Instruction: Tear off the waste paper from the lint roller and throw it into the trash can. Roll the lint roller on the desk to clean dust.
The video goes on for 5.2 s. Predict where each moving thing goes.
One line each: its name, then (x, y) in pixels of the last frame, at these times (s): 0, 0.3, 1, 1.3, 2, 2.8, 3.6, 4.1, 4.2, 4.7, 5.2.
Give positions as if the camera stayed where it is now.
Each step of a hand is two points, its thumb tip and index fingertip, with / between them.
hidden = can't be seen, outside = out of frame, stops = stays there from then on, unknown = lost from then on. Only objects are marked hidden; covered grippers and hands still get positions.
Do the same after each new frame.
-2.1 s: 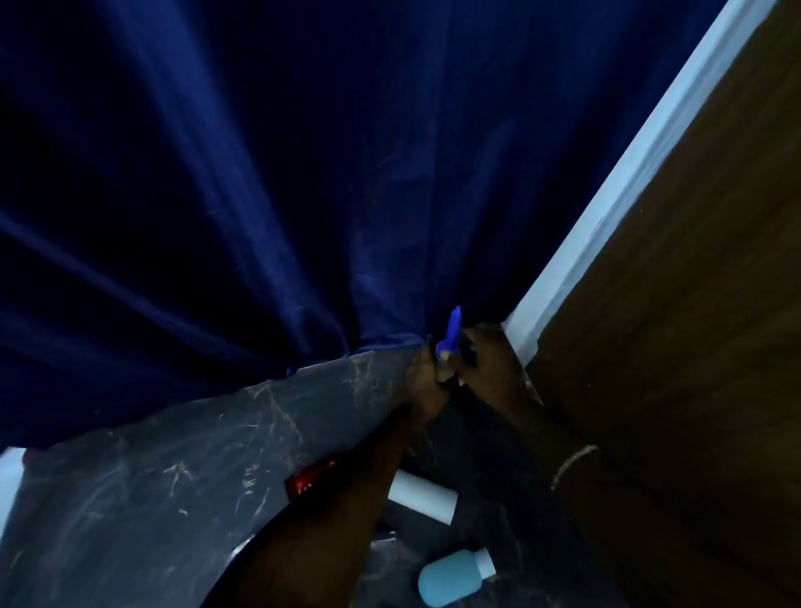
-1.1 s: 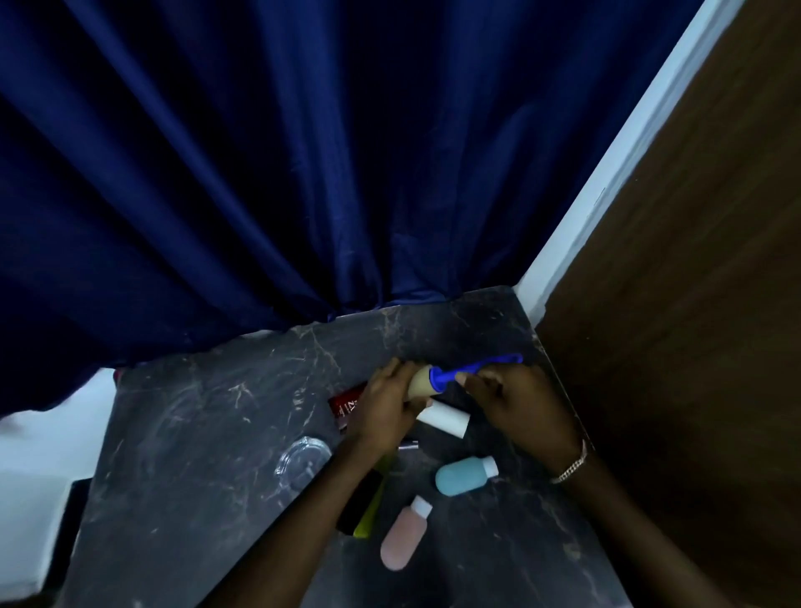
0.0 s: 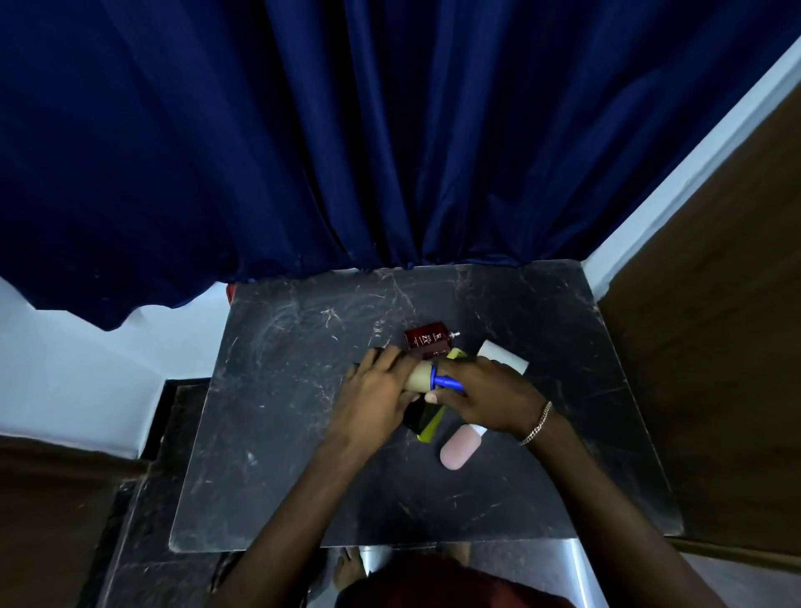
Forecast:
blue lint roller handle: (438, 380) (447, 381) (440, 369) (361, 390) (182, 522) (218, 566) (204, 589) (128, 583) (128, 571) (303, 458) (499, 396)
tan used lint paper roll: (411, 375) (386, 371) (289, 392) (214, 448) outside outside outside outside hidden hidden hidden
left hand: (413, 393)/(418, 351) (383, 390)/(393, 353) (304, 410)/(288, 375) (237, 462)/(213, 435) outside outside outside outside outside (265, 491)/(226, 438) (461, 413)/(442, 357)
right hand: (430, 395)/(439, 377) (448, 398)/(451, 388) (442, 390)/(441, 388) (361, 404)/(377, 419) (185, 532)/(196, 542) (223, 573)/(223, 579) (208, 598)/(215, 604) (129, 598)/(134, 607) (131, 585)/(133, 597) (302, 471)/(302, 480) (498, 410)/(494, 414)

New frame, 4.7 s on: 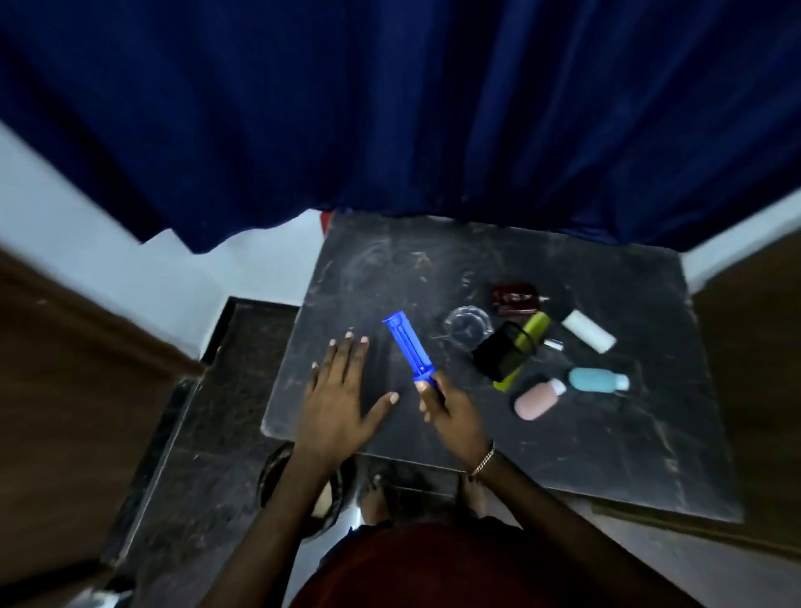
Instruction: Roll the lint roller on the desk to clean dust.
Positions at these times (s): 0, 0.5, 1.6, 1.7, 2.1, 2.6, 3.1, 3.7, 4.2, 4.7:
blue lint roller handle: (423, 371) (614, 357) (687, 372) (687, 371) (708, 366) (705, 363) (664, 353) (661, 359) (669, 340) (686, 308)
white lint paper roll: (588, 331) (588, 331) (597, 336) (599, 334) (631, 307) (611, 304) (617, 338) (618, 342) (644, 309) (681, 287)
left hand: (393, 390)/(357, 337) (577, 363)/(564, 309) (603, 341)/(622, 320) (605, 339)/(622, 320) (640, 319)/(651, 298) (624, 321)/(640, 287) (620, 348)/(654, 317) (616, 357)/(664, 310) (626, 334)/(642, 266) (628, 310)/(608, 257)
right hand: (422, 382)/(418, 389) (612, 369)/(603, 373) (686, 379)/(676, 377) (686, 379)/(676, 377) (703, 374)/(697, 378) (717, 379)/(700, 366) (678, 362)/(664, 350) (664, 369)/(660, 372) (674, 356)/(665, 366) (685, 318)/(688, 323)

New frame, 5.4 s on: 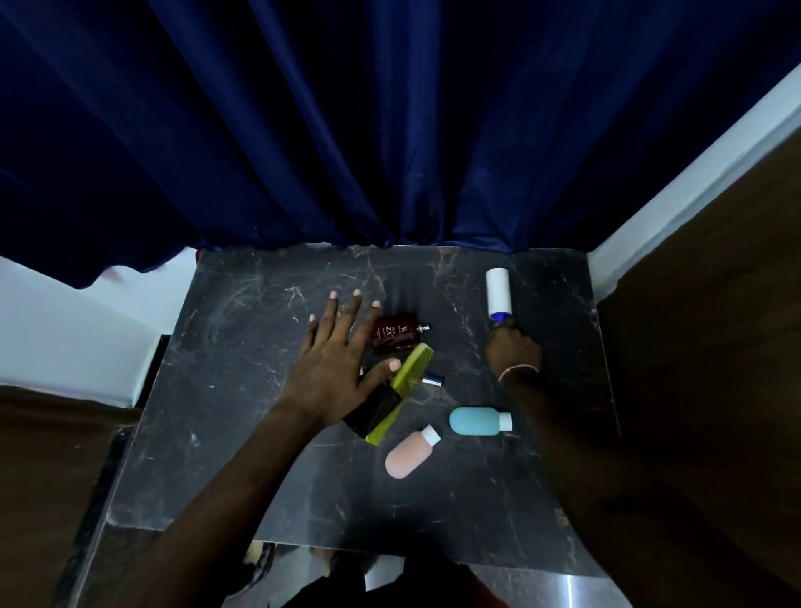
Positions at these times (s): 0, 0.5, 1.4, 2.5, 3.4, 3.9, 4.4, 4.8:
blue lint roller handle: (501, 317) (480, 316) (496, 310) (572, 311) (474, 306) (569, 309) (482, 304) (454, 309)
white lint paper roll: (498, 291) (475, 290) (492, 285) (570, 286) (467, 282) (569, 284) (477, 279) (446, 284)
left hand: (396, 358)/(373, 299) (393, 349)/(372, 294) (390, 351)/(368, 297) (389, 351)/(365, 299) (385, 351)/(363, 299) (394, 353)/(371, 301) (388, 354)/(365, 304) (382, 363)/(359, 312)
right hand: (501, 334)/(513, 328) (483, 330)/(496, 322) (497, 326)/(509, 321) (581, 326)/(591, 320) (475, 317)/(487, 316) (566, 323)/(584, 326) (484, 318)/(495, 316) (456, 319)/(467, 318)

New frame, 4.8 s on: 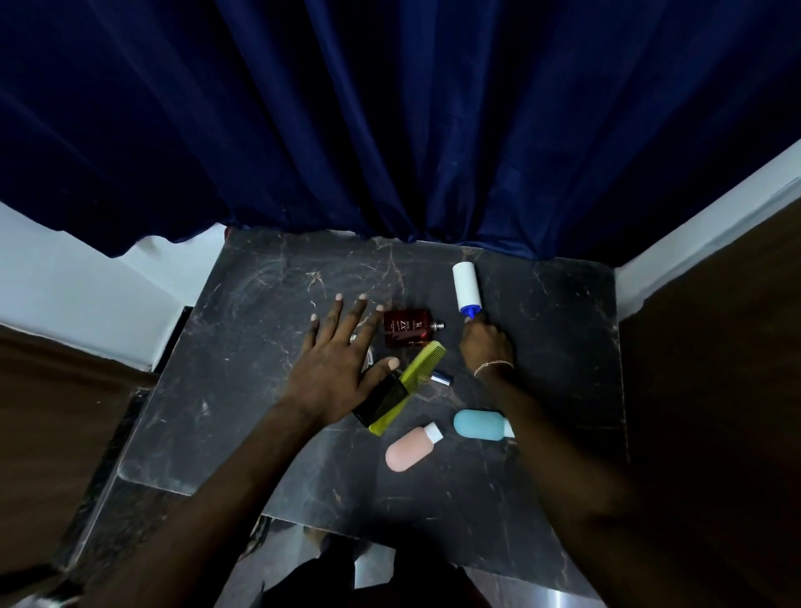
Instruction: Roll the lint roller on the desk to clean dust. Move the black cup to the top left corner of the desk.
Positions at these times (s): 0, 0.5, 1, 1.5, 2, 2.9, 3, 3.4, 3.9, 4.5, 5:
blue lint roller handle: (471, 311) (475, 319) (454, 334) (474, 319) (544, 265) (545, 257) stops
white lint paper roll: (466, 285) (468, 286) (443, 306) (459, 319) (522, 283) (533, 278) stops
left hand: (393, 355)/(376, 302) (419, 365)/(412, 304) (417, 349)/(433, 293) (461, 342)/(466, 311) (526, 290)/(528, 267) (517, 278)/(516, 266) (516, 280)/(515, 268) (509, 283)/(508, 272) (505, 280)/(496, 244) (390, 358)/(383, 307) (365, 386)/(358, 369)
right hand: (472, 320)/(483, 321) (475, 334)/(484, 332) (470, 370)/(464, 347) (483, 315)/(495, 301) (530, 283)/(548, 263) (537, 264)/(547, 259) (536, 266)/(547, 259) (535, 272)/(548, 259) (540, 284)/(582, 255) (441, 367)/(481, 323) (378, 389)/(387, 408)

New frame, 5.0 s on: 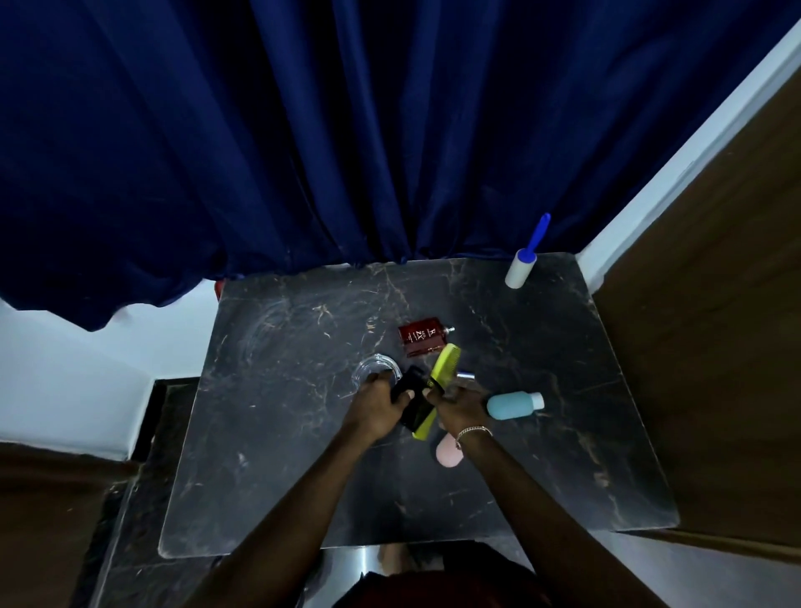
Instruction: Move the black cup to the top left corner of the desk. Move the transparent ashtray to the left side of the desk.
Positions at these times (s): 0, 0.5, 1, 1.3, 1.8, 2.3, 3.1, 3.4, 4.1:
black mesh cup: (414, 397) (416, 398) (412, 391) (398, 377) (351, 361) (286, 325) (246, 292) stops
left hand: (410, 390)/(396, 379) (407, 403)/(401, 396) (416, 403)/(407, 392) (404, 407)/(394, 378) (360, 392)/(330, 363) (287, 354)/(263, 326) (246, 312)/(227, 279) (243, 320)/(229, 285) (248, 341)/(226, 322)
right hand: (423, 389)/(436, 404) (417, 401)/(429, 395) (420, 399)/(432, 375) (410, 400)/(429, 350) (366, 389)/(368, 344) (287, 355)/(299, 308) (251, 307)/(260, 273) (253, 308)/(260, 276) (260, 342)/(273, 302)

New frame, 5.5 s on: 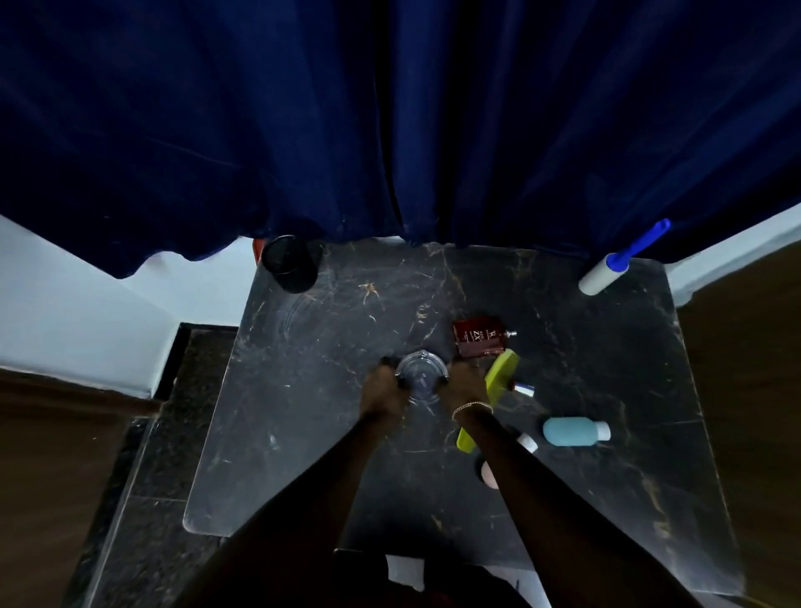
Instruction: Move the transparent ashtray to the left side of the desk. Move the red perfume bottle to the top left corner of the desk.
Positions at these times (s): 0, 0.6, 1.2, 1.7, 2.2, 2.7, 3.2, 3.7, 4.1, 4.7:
transparent glass ashtray: (422, 375) (314, 344) (281, 329) stops
red perfume bottle: (479, 336) (479, 336) (479, 336) (479, 336) (479, 336) (479, 336) (480, 336) (482, 338) (470, 352) (460, 400)
left hand: (408, 380)/(400, 368) (293, 353)/(284, 342) (256, 334)/(259, 325) (262, 334)/(256, 331) (261, 353)/(255, 344) (371, 373)/(364, 344) (475, 364)/(465, 314) (486, 356)/(481, 314) (481, 375)/(467, 332) (478, 436)/(456, 374)
right hand: (444, 380)/(451, 377) (333, 343)/(342, 336) (298, 326)/(308, 318) (296, 322)/(307, 319) (304, 344)/(321, 320) (393, 371)/(416, 346) (503, 352)/(510, 343) (543, 356)/(539, 346) (532, 387)/(525, 375) (533, 396)/(530, 376)

